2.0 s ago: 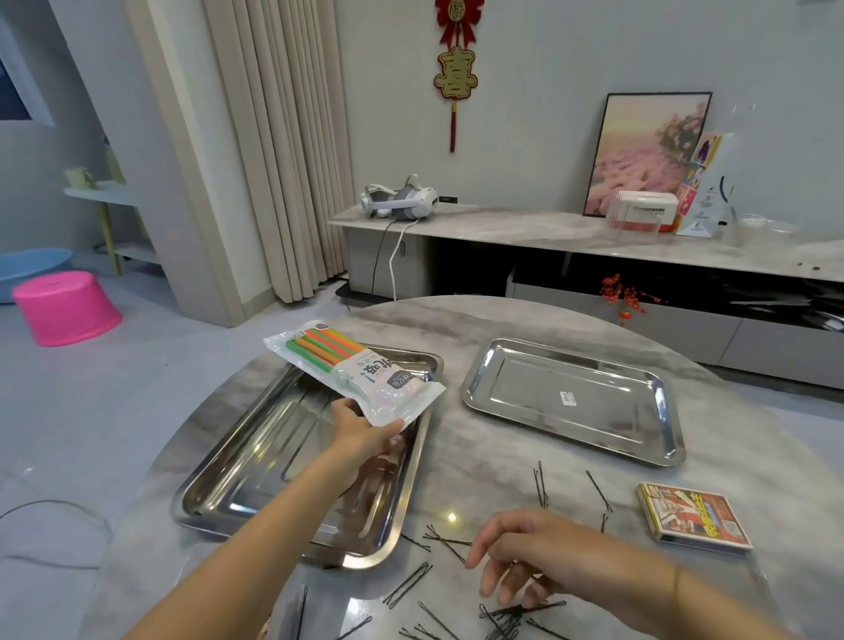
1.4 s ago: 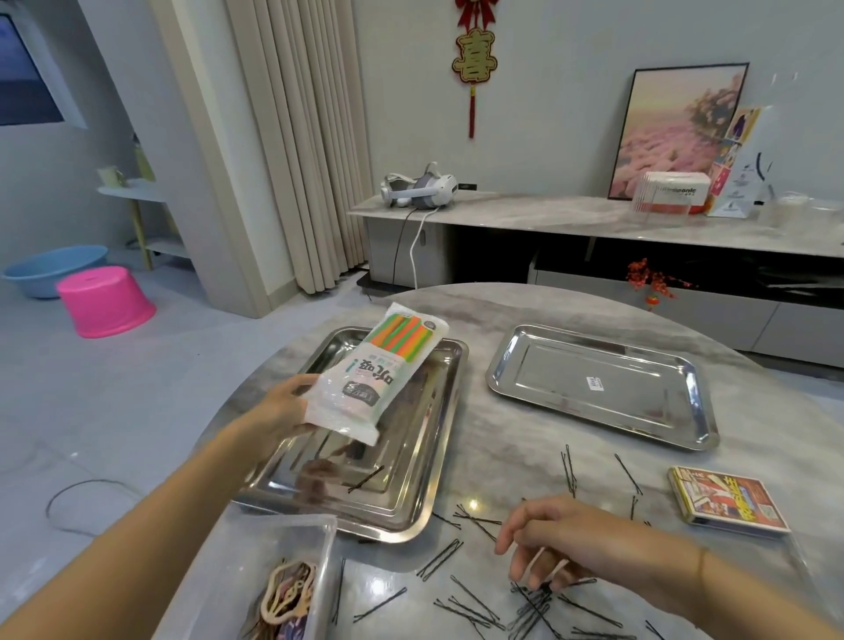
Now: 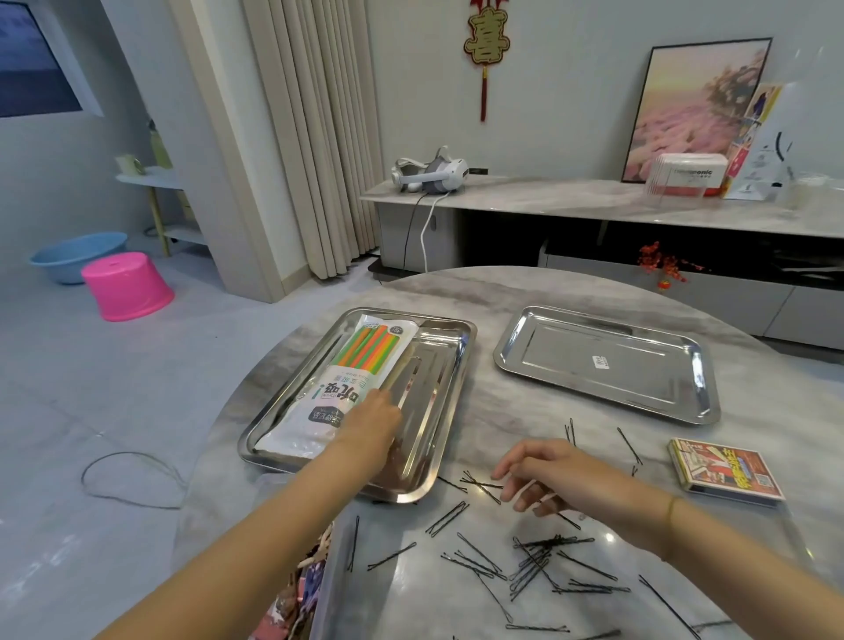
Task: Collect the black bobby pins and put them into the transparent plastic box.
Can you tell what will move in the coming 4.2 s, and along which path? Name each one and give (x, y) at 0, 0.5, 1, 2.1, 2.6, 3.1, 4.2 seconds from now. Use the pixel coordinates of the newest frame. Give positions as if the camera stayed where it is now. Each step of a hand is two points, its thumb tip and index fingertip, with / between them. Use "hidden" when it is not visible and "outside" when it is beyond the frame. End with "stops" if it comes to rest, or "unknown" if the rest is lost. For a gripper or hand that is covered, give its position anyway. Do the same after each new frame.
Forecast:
deep stainless steel tray: (367, 399) (367, 399) (367, 399) (367, 399) (367, 399) (373, 388) (370, 376)
bunch of black bobby pins: (530, 563) (530, 563) (530, 563) (532, 559) (536, 555) (529, 555) (531, 543)
left hand: (381, 431)/(387, 412) (382, 444)/(375, 437) (476, 447)/(491, 452) (534, 525)/(484, 460) (507, 520)/(483, 517) (473, 516)/(413, 466) (471, 502)/(445, 455)
right hand: (511, 467)/(491, 478) (522, 461)/(500, 471) (592, 463)/(572, 467) (542, 506)/(519, 464) (573, 508)/(541, 443) (552, 503)/(533, 446) (572, 492)/(559, 469)

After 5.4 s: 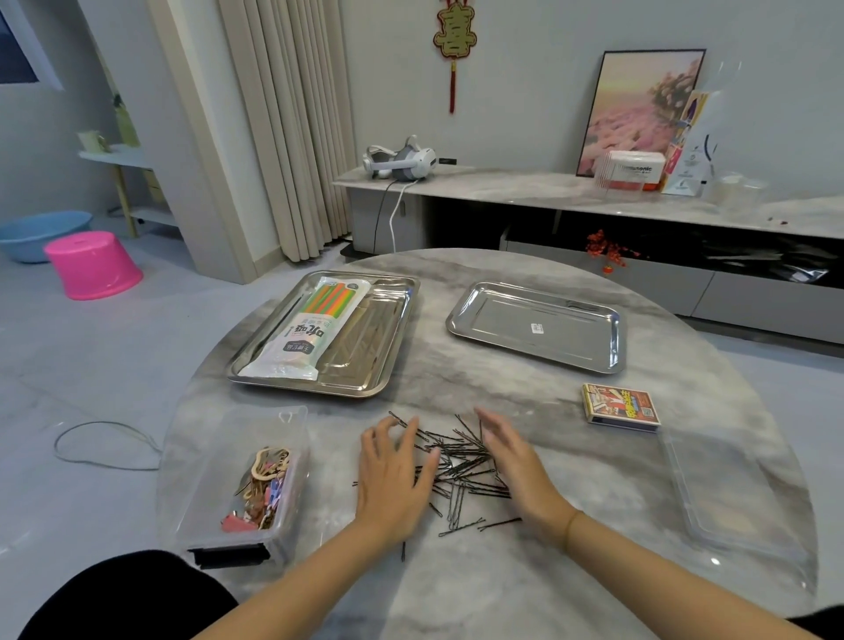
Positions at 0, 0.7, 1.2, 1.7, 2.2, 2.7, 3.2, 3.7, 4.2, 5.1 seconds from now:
bunch of black bobby pins: (459, 463) (454, 458) (458, 474) (449, 497) (437, 480) (454, 455) (446, 434) (434, 457) (428, 464) (394, 462)
left hand: (440, 445)/(417, 412) (418, 422)/(405, 393) (439, 457)/(447, 440) (425, 467)/(439, 461) (426, 445)/(441, 449) (380, 421)/(405, 419) (421, 434)/(462, 435) (428, 449)/(452, 438) (428, 449)/(444, 439) (394, 446)/(419, 447)
right hand: (480, 432)/(468, 410) (446, 474)/(454, 417) (471, 545)/(448, 428) (445, 514)/(448, 473) (478, 493)/(465, 488) (484, 463)/(470, 459) (439, 433)/(434, 450) (441, 463)/(433, 440) (453, 426)/(427, 412) (479, 499)/(478, 485)

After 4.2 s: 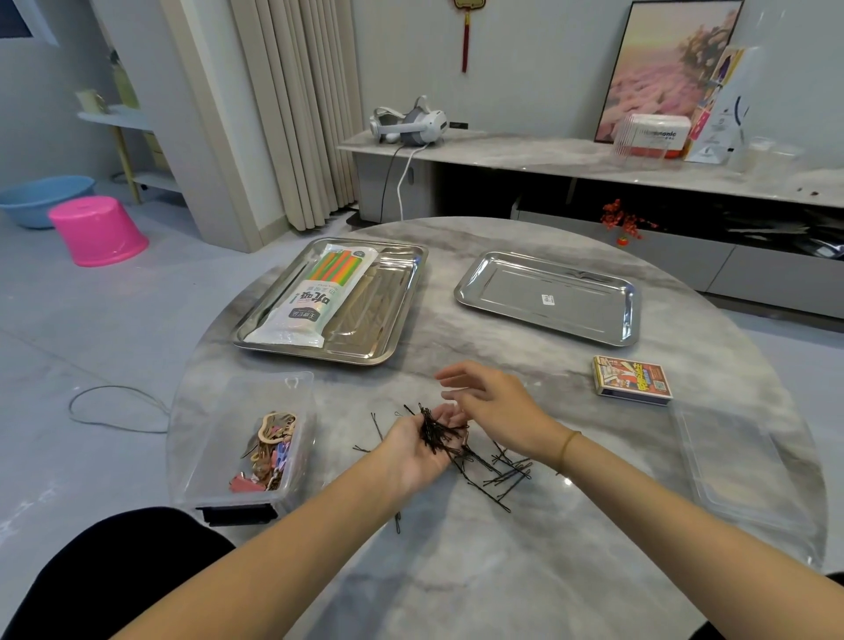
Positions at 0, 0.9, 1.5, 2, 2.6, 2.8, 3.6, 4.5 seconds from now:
bunch of black bobby pins: (434, 431) (400, 430) (421, 437) (445, 447) (437, 443) (432, 434) (432, 438) (449, 446)
left hand: (434, 417)/(450, 408) (399, 414)/(425, 415) (428, 424)/(452, 430) (451, 438)/(479, 439) (436, 432)/(462, 433) (432, 427)/(444, 422) (435, 429)/(445, 430) (463, 437)/(456, 438)
right hand: (460, 395)/(433, 380) (484, 468)/(483, 454) (485, 440)/(490, 435) (451, 432)/(453, 418) (478, 438)/(480, 417) (512, 512)/(520, 440) (504, 466)/(517, 462) (454, 435)/(466, 426)

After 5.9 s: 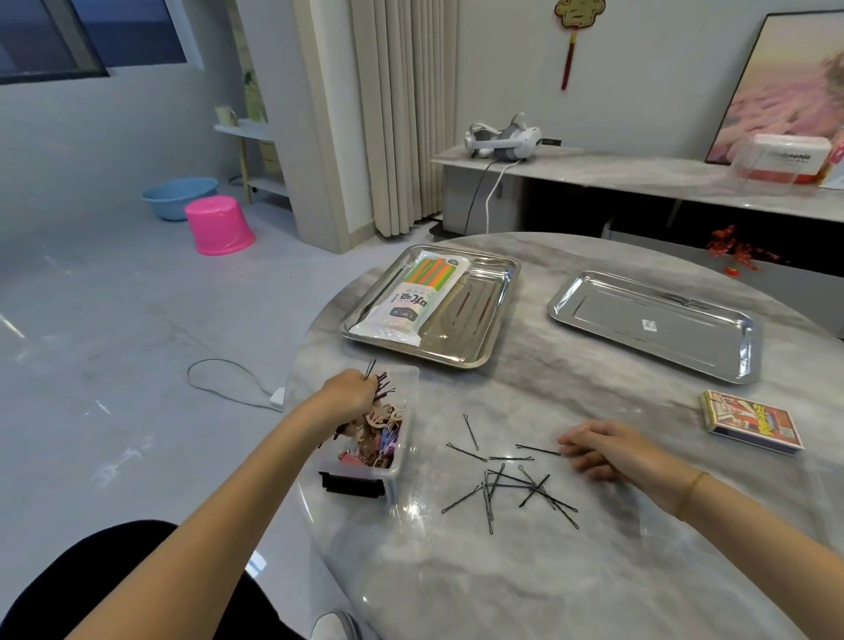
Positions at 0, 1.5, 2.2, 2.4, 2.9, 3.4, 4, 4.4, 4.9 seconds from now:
bunch of black bobby pins: (374, 389) (383, 417) stops
small bunch of black bobby pins: (508, 482) (505, 472) (525, 469) (553, 458) (536, 444) (534, 457) (496, 437) (497, 437) (500, 445)
left hand: (370, 381)/(376, 405) (460, 510)/(491, 440) (486, 470)/(480, 464) (485, 472)/(483, 463) (529, 440)/(535, 445) (536, 431)/(559, 457) (494, 427)/(516, 423) (507, 429)/(520, 429) (509, 426)/(523, 438)
right hand: (564, 434)/(556, 444) (525, 479)/(521, 458) (561, 473)/(566, 473) (587, 468)/(589, 460) (555, 451)/(575, 455) (542, 442)/(540, 444) (568, 510)/(580, 492) (580, 505)/(572, 483) (572, 479)/(576, 475)

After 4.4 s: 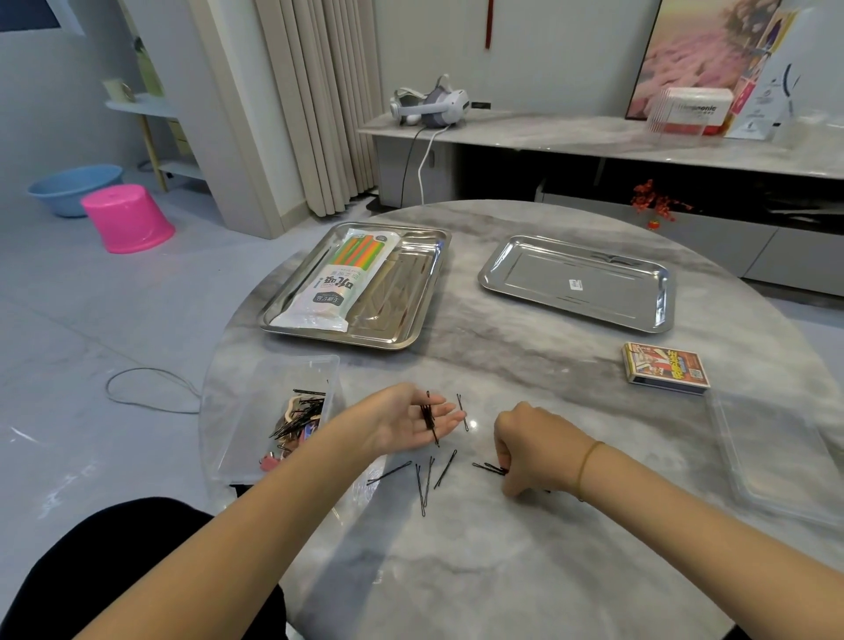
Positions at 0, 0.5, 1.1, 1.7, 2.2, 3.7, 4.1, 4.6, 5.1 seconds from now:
small bunch of black bobby pins: (429, 417) (431, 425) (430, 418) (392, 429) (407, 433) (412, 417) (404, 391) (389, 381) (383, 402)
left hand: (437, 408)/(450, 406) (440, 404)/(453, 415) (434, 396)/(439, 400) (403, 397)/(395, 410) (419, 404)/(430, 417) (415, 392)/(416, 396) (409, 361)/(405, 371) (394, 351)/(390, 359) (387, 372)/(392, 380)
right hand: (512, 473)/(504, 452) (501, 450)/(503, 446) (457, 409)/(457, 405) (410, 501)/(403, 483) (467, 445)/(450, 436) (459, 491)/(463, 483) (415, 468)/(423, 461) (395, 480)/(399, 480) (447, 436)/(460, 430)

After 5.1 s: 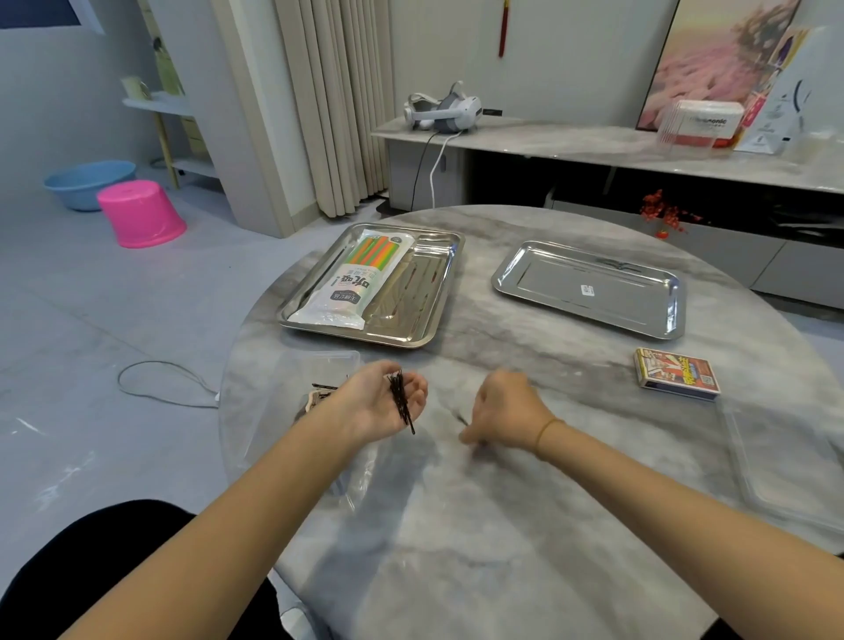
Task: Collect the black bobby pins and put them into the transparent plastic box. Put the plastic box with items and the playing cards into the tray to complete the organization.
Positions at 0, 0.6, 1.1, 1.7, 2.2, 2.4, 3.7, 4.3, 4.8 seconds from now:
transparent plastic box: (297, 404) (297, 404) (297, 404) (297, 404) (297, 404) (297, 404) (304, 420) (372, 400) (494, 372)
small bunch of black bobby pins: (400, 399) (438, 420) (381, 374) (351, 389) (328, 402) (328, 402) hidden hidden hidden
left hand: (406, 369)/(412, 376) (425, 391)/(463, 397) (393, 348)/(406, 359) (347, 370)/(344, 332) (430, 388)/(421, 370) (419, 390)/(413, 370) (346, 375)/(339, 359) (414, 382)/(420, 359) (517, 399)/(518, 392)
right hand: (463, 433)/(476, 427) (440, 398)/(448, 407) (486, 388)/(485, 399) (486, 399)/(485, 413) (498, 400)/(494, 412) (501, 399)/(497, 411) (539, 443)/(527, 411) (603, 417)/(585, 390) (655, 417)/(675, 385)

